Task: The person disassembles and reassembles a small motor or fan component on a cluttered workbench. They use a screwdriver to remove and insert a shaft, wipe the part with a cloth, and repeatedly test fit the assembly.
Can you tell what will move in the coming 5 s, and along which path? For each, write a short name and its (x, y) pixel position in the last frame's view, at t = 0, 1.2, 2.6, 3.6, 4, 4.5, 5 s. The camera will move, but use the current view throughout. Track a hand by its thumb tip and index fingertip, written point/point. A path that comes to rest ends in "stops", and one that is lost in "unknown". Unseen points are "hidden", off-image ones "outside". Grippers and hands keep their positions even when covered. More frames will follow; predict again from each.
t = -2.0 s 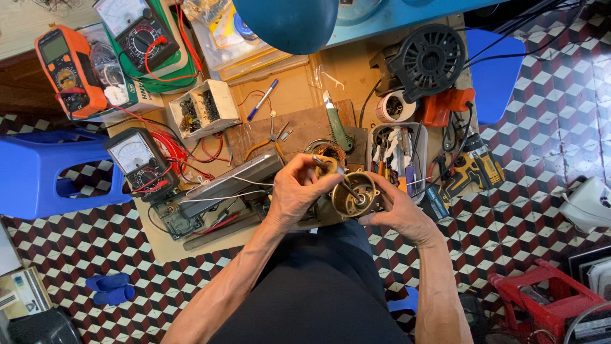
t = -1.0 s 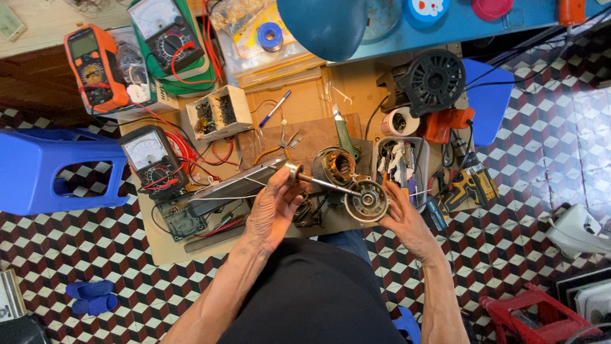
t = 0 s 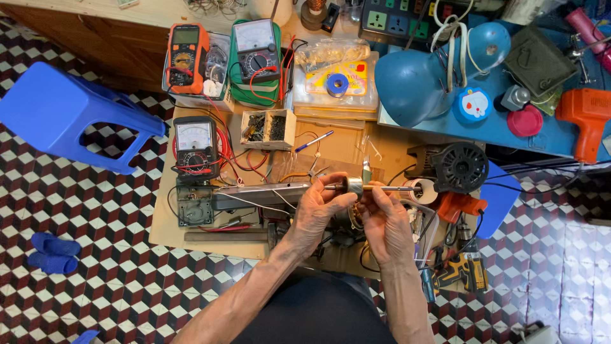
metal motor rotor with shaft: (356, 186) (364, 167) (357, 180) (343, 213) (349, 215) (334, 217) (329, 222)
left hand: (349, 198)/(344, 175) (363, 176)/(355, 156) (355, 178)/(349, 172) (336, 210)/(340, 202) (340, 212)/(346, 210) (323, 211)/(333, 212) (318, 218)/(329, 218)
right hand: (379, 193)/(375, 186) (382, 174)/(377, 170) (441, 226)/(424, 226) (469, 260)/(452, 260) (423, 248)/(419, 246) (423, 256)/(417, 251) (451, 256)/(449, 251)

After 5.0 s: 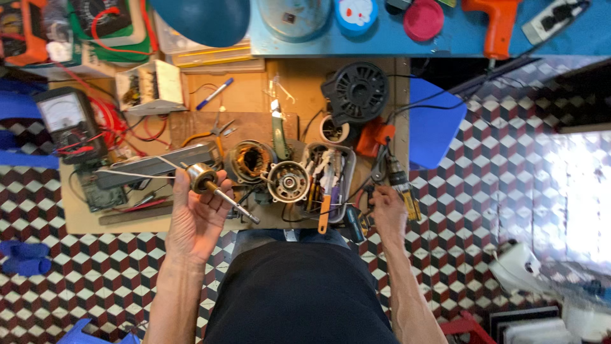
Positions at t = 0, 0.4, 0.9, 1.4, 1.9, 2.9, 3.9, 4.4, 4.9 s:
metal motor rotor with shaft: (203, 179) (138, 202) (112, 227) (159, 184) (207, 193) (223, 212) (240, 214) (240, 213) (232, 208)
left hand: (180, 176)/(209, 174) (105, 210)/(142, 195) (76, 231)/(114, 217) (137, 182)/(166, 181) (187, 190)/(209, 189) (207, 215)/(223, 206) (228, 216)/(246, 209) (227, 213)/(247, 208) (217, 211)/(237, 204)
right hand: (375, 191)/(377, 187) (388, 165)/(390, 151) (310, 199)/(308, 183) (352, 274)/(356, 261) (339, 220)/(339, 220) (335, 221)/(332, 223) stops

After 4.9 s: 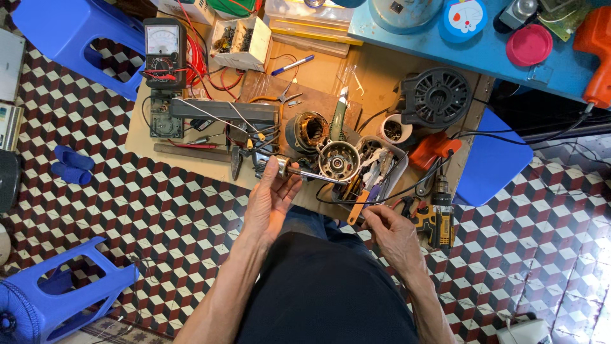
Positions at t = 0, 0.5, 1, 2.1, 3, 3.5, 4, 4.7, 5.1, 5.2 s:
metal motor rotor with shaft: (283, 167) (290, 170) (289, 172) (284, 170) (273, 162) (280, 160) (279, 168) (331, 172) stops
left hand: (271, 163)/(287, 166) (279, 168)/(295, 169) (277, 168)/(295, 172) (276, 167)/(289, 172) (258, 158)/(270, 162) (266, 157)/(278, 162) (268, 165)/(283, 168) (320, 167)/(328, 170) (320, 176)/(330, 171) (320, 176)/(330, 168)
right hand: (368, 214)/(362, 216) (371, 217)/(366, 217) (370, 215)/(364, 217) (370, 217)/(366, 218) (343, 186)/(340, 195) (401, 211)/(394, 209) (383, 193)/(382, 197) (389, 204)/(387, 195) (367, 186)/(363, 179) (365, 184)/(361, 178)

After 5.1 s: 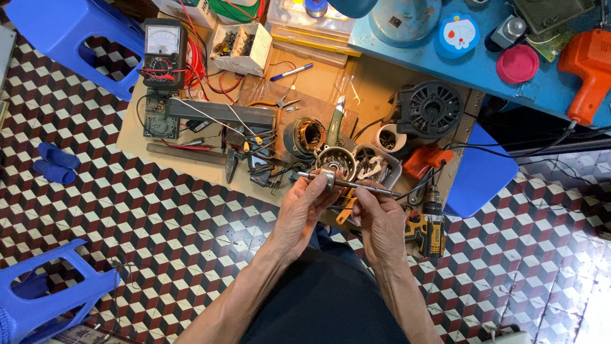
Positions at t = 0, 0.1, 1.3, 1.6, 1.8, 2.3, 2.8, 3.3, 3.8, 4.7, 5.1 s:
metal motor rotor with shaft: (328, 180) (329, 179) (315, 52) (314, 49) (315, 46) (309, 52) (303, 57) (303, 60) (296, 63) (305, 75) (307, 71)
left hand: (319, 179)/(327, 175) (319, 179)/(328, 173) (302, 43)/(316, 48) (301, 42)/(315, 39) (301, 38)/(316, 31) (293, 43)/(309, 37) (288, 50)/(304, 42) (289, 53)/(307, 51) (283, 55)/(300, 63) (296, 59)/(309, 55) (298, 53)/(310, 56)
right hand: (363, 191)/(360, 185) (361, 190)/(358, 184) (365, 73)/(360, 76) (377, 68)/(364, 72) (381, 73)/(369, 78) (371, 80)/(359, 85) (364, 83)/(354, 86) (369, 87)/(355, 92) (367, 85)/(358, 85) (370, 96)/(365, 99) (370, 100)/(372, 98)

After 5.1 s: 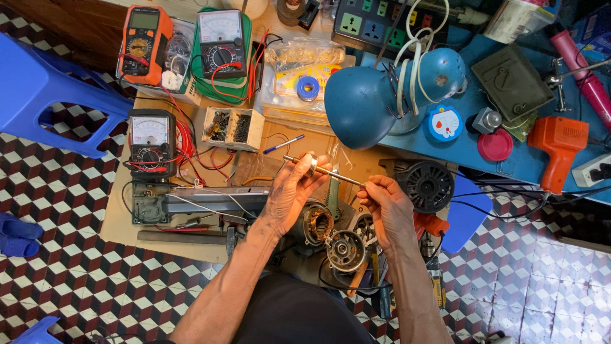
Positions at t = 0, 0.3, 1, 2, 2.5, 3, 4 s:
metal motor rotor with shaft: (310, 165) (310, 164) (308, 161) (315, 165) (327, 171) (323, 169) (334, 163)
left hand: (304, 160)/(314, 156) (303, 162)/(312, 156) (301, 159)/(304, 144) (307, 165)/(309, 144) (316, 172)/(318, 150) (313, 167)/(318, 151) (314, 160)/(322, 144)
right hand: (371, 185)/(372, 180) (374, 185)/(375, 179) (365, 195)/(371, 182) (368, 200)/(374, 187) (342, 194)/(350, 184) (341, 195)/(350, 181) (349, 189)/(344, 186)

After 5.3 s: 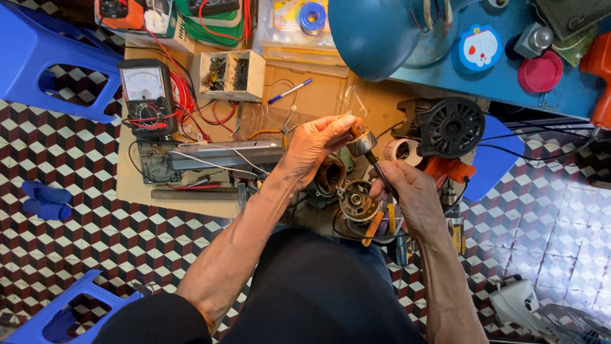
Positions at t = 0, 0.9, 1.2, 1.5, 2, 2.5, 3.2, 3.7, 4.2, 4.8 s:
metal motor rotor with shaft: (362, 143) (384, 203) (382, 202) (381, 200) (382, 198) (369, 200) (364, 198) stops
left hand: (343, 122)/(356, 120) (365, 222)/(363, 203) (364, 218)/(362, 200) (364, 213)/(362, 197) (336, 216)/(322, 203) (361, 211)/(352, 190) (360, 210)/(354, 191) (363, 209)/(356, 193) (361, 210)/(346, 193) (360, 208)/(354, 193)
right hand: (384, 165)/(372, 174) (433, 193)/(419, 196) (433, 191)/(418, 192) (434, 192)/(419, 193) (428, 189)/(419, 189) (398, 187)/(394, 186) (388, 189)/(386, 187) (387, 191)/(385, 186) (389, 184)/(387, 180) (385, 186)/(381, 183)

